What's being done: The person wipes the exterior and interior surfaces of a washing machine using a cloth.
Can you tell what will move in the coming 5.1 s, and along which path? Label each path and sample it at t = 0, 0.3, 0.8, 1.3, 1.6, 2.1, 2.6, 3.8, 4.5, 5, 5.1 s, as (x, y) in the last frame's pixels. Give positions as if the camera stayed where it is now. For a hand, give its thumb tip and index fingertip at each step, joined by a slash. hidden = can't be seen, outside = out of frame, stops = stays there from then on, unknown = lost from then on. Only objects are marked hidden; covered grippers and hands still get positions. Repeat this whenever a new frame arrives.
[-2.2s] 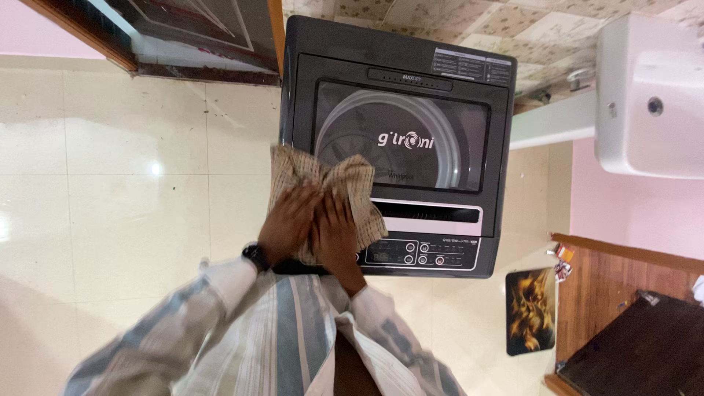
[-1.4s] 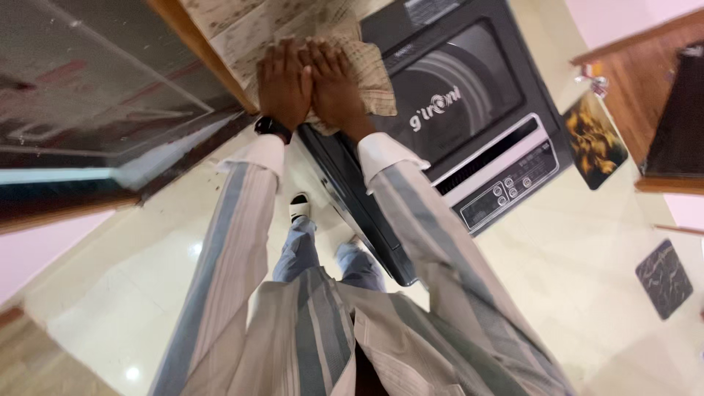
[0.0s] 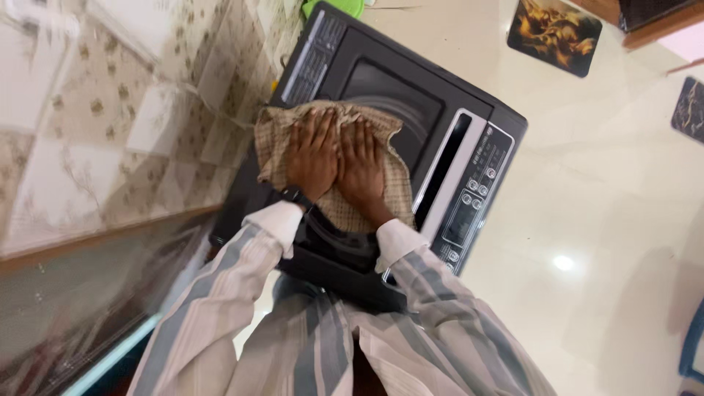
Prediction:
beige checked cloth: (336, 160) (358, 63) (371, 127) (360, 291) (394, 256) (462, 99) (458, 118) (403, 330) (426, 260) (417, 265) (434, 231)
left hand: (337, 146)/(334, 115) (360, 43)/(356, 14) (378, 114)/(373, 88) (381, 308)/(384, 283) (414, 263)/(421, 239) (489, 102)/(491, 80) (474, 127)/(482, 105) (375, 299)/(387, 298) (430, 268)/(444, 245) (408, 275)/(414, 256) (424, 238)/(429, 216)
right hand: (338, 152)/(346, 124) (362, 52)/(376, 28) (384, 126)/(399, 104) (383, 320)/(399, 303) (418, 269)/(445, 256) (492, 110)/(512, 96) (477, 131)/(499, 114) (453, 338)/(455, 333) (435, 271)/(461, 257) (428, 279)/(450, 255) (450, 236)/(472, 212)

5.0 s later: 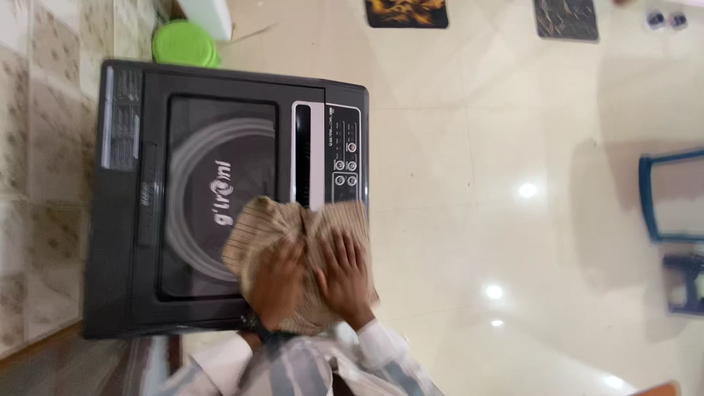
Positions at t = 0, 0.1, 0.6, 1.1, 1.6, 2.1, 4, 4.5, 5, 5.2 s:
beige checked cloth: (303, 255) (305, 216) (295, 188) (286, 151) (259, 264) (212, 96) (153, 123) (156, 302) (247, 284) (246, 196)
left hand: (301, 268)/(302, 248) (302, 227)/(299, 204) (308, 208)/(294, 183) (302, 163)/(291, 139) (264, 274)/(253, 247) (215, 98)/(201, 70) (120, 92)/(116, 89) (163, 304)/(140, 283) (260, 279)/(257, 254) (254, 190)/(251, 162)
right hand: (314, 263)/(324, 232) (319, 214)/(329, 182) (317, 203)/(316, 171) (301, 156)/(289, 125) (269, 264)/(279, 227) (224, 99)/(230, 70) unknown

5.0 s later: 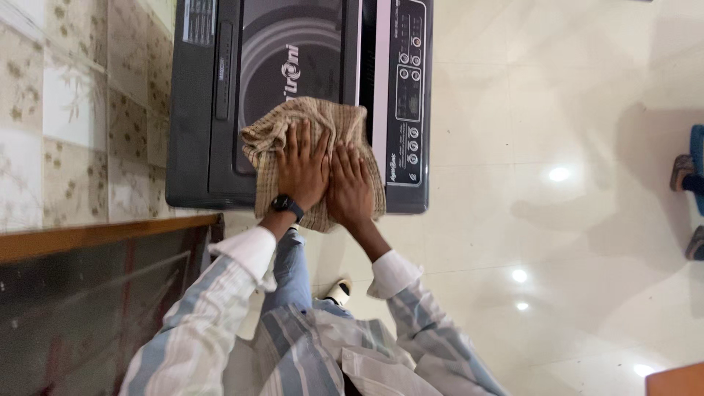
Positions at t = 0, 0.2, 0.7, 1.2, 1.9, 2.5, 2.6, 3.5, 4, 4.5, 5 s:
beige checked cloth: (317, 156) (317, 72) outside (321, 110) (374, 164) (380, 146) (383, 128) (383, 108) (381, 159) (390, 185) (416, 161)
left hand: (328, 156)/(327, 128) (323, 69)/(322, 38) outside (331, 115)/(328, 85) (389, 169)/(381, 137) (391, 155)/(378, 126) (393, 129)/(380, 103) (402, 115)/(379, 96) (414, 169)/(387, 151) (430, 207)/(405, 189) (456, 172)/(432, 160)
right hand: (333, 173)/(336, 146) (332, 82)/(337, 52) outside (336, 133)/(345, 108) (394, 175)/(410, 153) (398, 156)/(411, 130) (401, 129)/(412, 102) (402, 110)/(398, 81) (407, 157)/(397, 136) (418, 190)/(403, 171) (432, 152)/(422, 128)

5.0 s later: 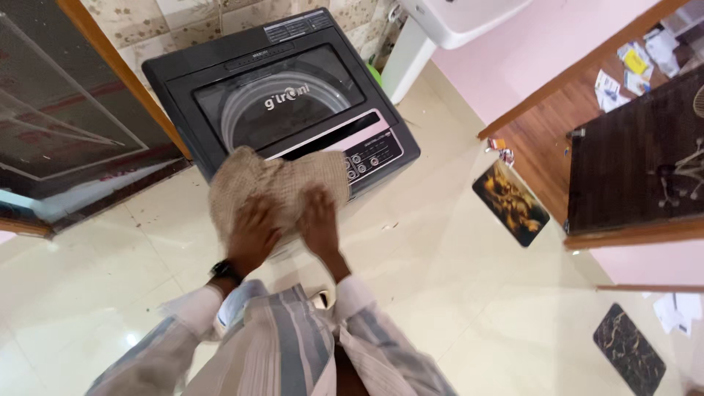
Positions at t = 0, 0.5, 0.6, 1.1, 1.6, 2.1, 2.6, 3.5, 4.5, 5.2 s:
beige checked cloth: (277, 196) (350, 156) (348, 165) (379, 106) (374, 106) (364, 72) (356, 86) (333, 85) (351, 115) (375, 121)
left hand: (287, 228)/(281, 201) (361, 182)/(364, 157) (353, 195)/(364, 171) (412, 120)/(408, 100) (397, 107)/(391, 90) (395, 86)/(380, 75) (375, 84)/(356, 92) (346, 71)/(334, 81) (366, 102)/(353, 117) (383, 102)/(376, 119)
right hand: (302, 215)/(311, 190) (369, 175)/(376, 156) (367, 186)/(374, 167) (406, 110)/(411, 93) (396, 110)/(400, 91) (386, 81)/(375, 68) (369, 72)/(353, 67) (339, 75)/(319, 76) (350, 113)/(338, 119) (373, 120)/(344, 128)

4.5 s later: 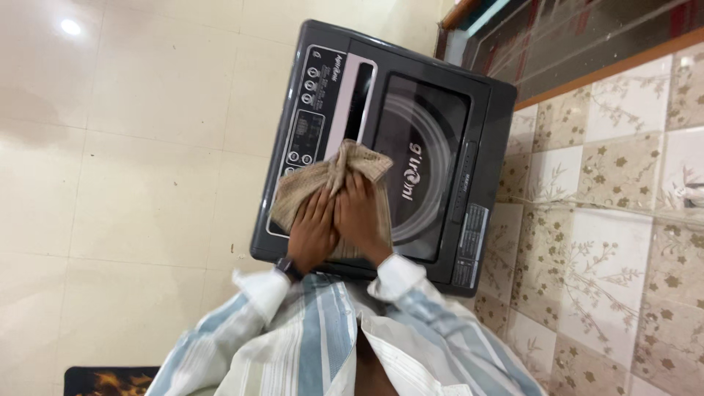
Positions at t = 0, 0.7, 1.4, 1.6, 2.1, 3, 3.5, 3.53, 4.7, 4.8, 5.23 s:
beige checked cloth: (336, 196) (310, 217) (336, 206) (394, 204) (544, 298) (599, 145) (563, 128) (554, 145) (539, 209) (543, 163) (537, 225)
washing machine lid with glass window: (407, 171) (407, 171) (414, 179) (427, 179) (514, 191) (509, 200) (505, 183) (511, 181) (515, 192) (506, 192) (510, 197)
left hand: (336, 224)/(332, 194) (322, 244)/(310, 215) (346, 219)/(335, 186) (389, 218)/(388, 174) (547, 364)/(577, 316) (603, 159)/(636, 115) (578, 189)/(589, 134) (577, 215)/(585, 159) (605, 253)/(636, 220) (626, 185)/(646, 150) (590, 315)/(614, 284)
right hand: (339, 196)/(343, 182) (314, 220)/(330, 180) (335, 177)/(354, 150) (385, 182)/(407, 144) (551, 321)/(585, 282) (579, 153)/(587, 115) (537, 167)/(550, 129) (536, 176)/(549, 137) (526, 162)/(528, 128) (537, 109)/(540, 74) (520, 201)/(542, 153)

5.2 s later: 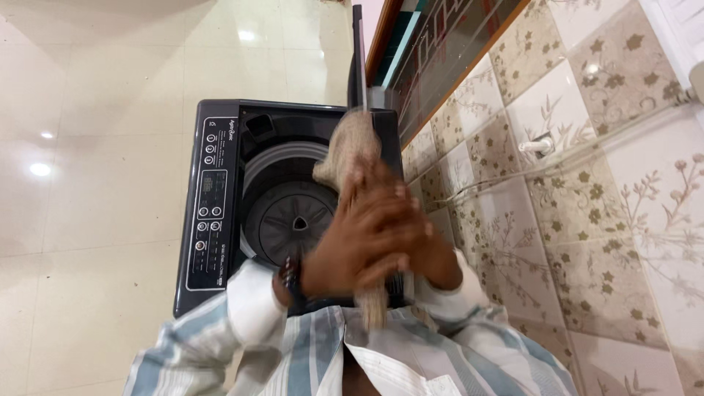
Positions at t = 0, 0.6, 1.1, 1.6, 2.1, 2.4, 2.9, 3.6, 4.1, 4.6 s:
beige checked cloth: (357, 192) (327, 104) (359, 174) (446, 210) (422, 153) (392, 237) (434, 254) (431, 250) (485, 265) (483, 274)
washing machine lid with glass window: (374, 187) (346, 187) (384, 186) (417, 186) (408, 196) (393, 184) (413, 195) (401, 204) (420, 198) (430, 206)
left hand: (405, 251)/(424, 221) (345, 77)/(324, 37) (381, 164)/(379, 128) (455, 251)/(436, 204) (437, 155)/(451, 126) (419, 280)/(446, 246) (466, 320)/(481, 311) (454, 308)/(484, 317) (529, 286)/(526, 260) (433, 294)/(443, 278)
right hand: (353, 181)/(351, 137) (320, 65)/(317, 30) (358, 167)/(357, 132) (415, 212)/(420, 185) (424, 160)/(425, 148) (425, 252)/(425, 239) (445, 296)/(450, 295) (397, 279)/(408, 277) (470, 275)/(511, 298) (464, 290)/(472, 293)

